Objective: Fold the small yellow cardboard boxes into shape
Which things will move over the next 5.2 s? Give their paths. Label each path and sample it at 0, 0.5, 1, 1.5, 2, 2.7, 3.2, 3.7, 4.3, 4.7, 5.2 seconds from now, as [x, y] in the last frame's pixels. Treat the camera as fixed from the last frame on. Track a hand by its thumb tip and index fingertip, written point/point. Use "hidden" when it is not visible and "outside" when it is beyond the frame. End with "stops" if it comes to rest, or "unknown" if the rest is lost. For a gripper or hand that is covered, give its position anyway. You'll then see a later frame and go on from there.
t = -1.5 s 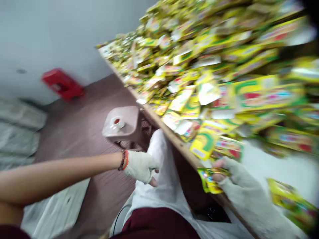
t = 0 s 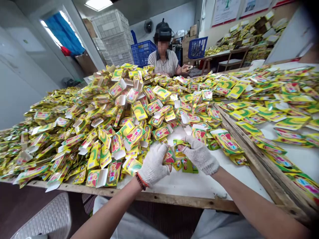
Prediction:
yellow cardboard box: [168, 156] [174, 159] [171, 156] [172, 159] [172, 156] [168, 151] [260, 68] hidden hidden hidden hidden
bunch of yellow-green sachets: [181, 148] [184, 153] [182, 152] [178, 154] hidden hidden hidden hidden hidden hidden hidden
small green sachet: [190, 167] [190, 167] [190, 167] [190, 167] [190, 167] [190, 167] [190, 167] [187, 155] [179, 149] [180, 159] [176, 155]
small yellow sachet: [178, 164] [178, 164] [178, 164] [178, 164] [178, 164] [178, 164] [177, 162] [172, 153] [173, 152] [176, 160] [173, 156]
left hand: [168, 164]/[169, 147] [170, 164]/[173, 149] [170, 162]/[171, 145] [171, 165]/[171, 153] [167, 162]/[169, 146] [168, 152]/[165, 144] [176, 159]/[175, 155] [169, 151]/[169, 152] [171, 147]/[170, 147] [175, 155]/[174, 154] [141, 136]/[135, 120]
right hand: [179, 146]/[179, 144] [180, 149]/[182, 152] [178, 146]/[178, 148] [176, 148]/[178, 150] [176, 150]/[176, 148] [172, 151]/[176, 157] [220, 128]/[217, 126] [187, 155]/[190, 158] [178, 148]/[183, 154] [178, 154]/[182, 156] [173, 155]/[171, 154]

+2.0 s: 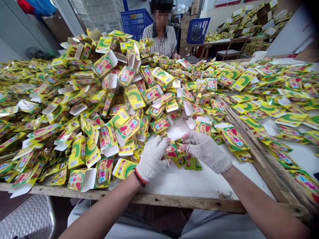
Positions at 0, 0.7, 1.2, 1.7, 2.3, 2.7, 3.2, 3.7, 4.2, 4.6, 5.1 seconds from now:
yellow cardboard box: [171, 151] [169, 146] outside hidden hidden hidden hidden hidden hidden hidden hidden
yellow cardboard box: [130, 127] [130, 127] [130, 127] [130, 127] [130, 127] [130, 127] [128, 121] [170, 144] [168, 153] [170, 149] [171, 151]
small green sachet: [193, 163] [193, 163] [193, 163] [189, 150] [182, 145] [182, 155] [178, 151] [190, 145] [185, 152] [182, 148] hidden
small yellow sachet: [179, 161] [179, 161] [177, 158] [172, 147] [174, 148] [177, 156] [173, 151] [178, 152] [182, 153] hidden hidden
left hand: [168, 159]/[170, 141] [172, 150]/[167, 139] [179, 156]/[178, 151] [171, 147]/[170, 147] [177, 144]/[173, 142] [180, 153]/[177, 150] [138, 130]/[130, 108] [173, 154]/[160, 128] [169, 162]/[169, 146] [169, 159]/[169, 143] [172, 159]/[171, 141]
right hand: [180, 147]/[179, 144] [176, 148]/[180, 154] [241, 124]/[235, 121] [191, 152]/[195, 155] [183, 145]/[187, 151] [182, 151]/[185, 153] [177, 153]/[174, 151] [186, 144]/[181, 141] [184, 149]/[183, 148] [182, 149]/[180, 147] [179, 157]/[178, 159]

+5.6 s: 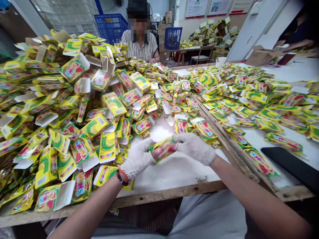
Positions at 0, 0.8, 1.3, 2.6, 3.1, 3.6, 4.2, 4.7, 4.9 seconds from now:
green and red sachets: hidden hidden [175, 134] [160, 145] [158, 149] [157, 145] [156, 145] [167, 141] [163, 143]
small yellow sachet: hidden hidden hidden [158, 163] [158, 163] [158, 163] [158, 163] [155, 152] [154, 148]
left hand: [161, 149]/[157, 152] [181, 163]/[185, 161] [195, 154]/[196, 152] [158, 147]/[151, 151] [159, 145]/[154, 145] [155, 142]/[151, 142] [151, 137]/[153, 145] [160, 154]/[156, 153] [162, 154]/[156, 148]

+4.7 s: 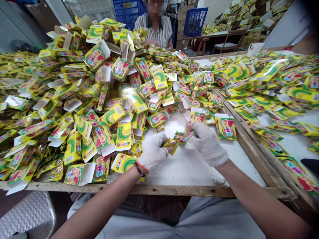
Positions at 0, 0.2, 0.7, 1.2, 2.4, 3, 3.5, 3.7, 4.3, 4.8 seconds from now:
yellow cardboard box: [158, 119] [158, 119] [158, 119] [158, 119] [158, 119] [167, 128] [172, 145] [174, 143] [173, 141] [173, 141]
green and red sachets: [182, 137] [179, 138] [180, 138] [180, 134] [176, 135] [191, 125] [188, 143] [186, 139] hidden hidden
small yellow sachet: [171, 146] [171, 142] [183, 151] [183, 142] [175, 138] [192, 127] [188, 145] hidden hidden hidden
left hand: [175, 149]/[171, 148] [178, 150]/[171, 143] [180, 153]/[174, 155] [180, 136]/[177, 136] [173, 133]/[170, 134] [167, 135]/[164, 123] [169, 154]/[173, 137] [172, 153]/[173, 136] [170, 150]/[172, 132] [170, 149]/[172, 132]
right hand: [185, 132]/[185, 129] [178, 142]/[179, 145] [185, 148]/[182, 148] [183, 137]/[184, 139] [172, 138]/[173, 135] [189, 124]/[188, 120] [186, 141]/[185, 139] [182, 137]/[181, 136] [181, 136]/[181, 136] [181, 139]/[177, 141]

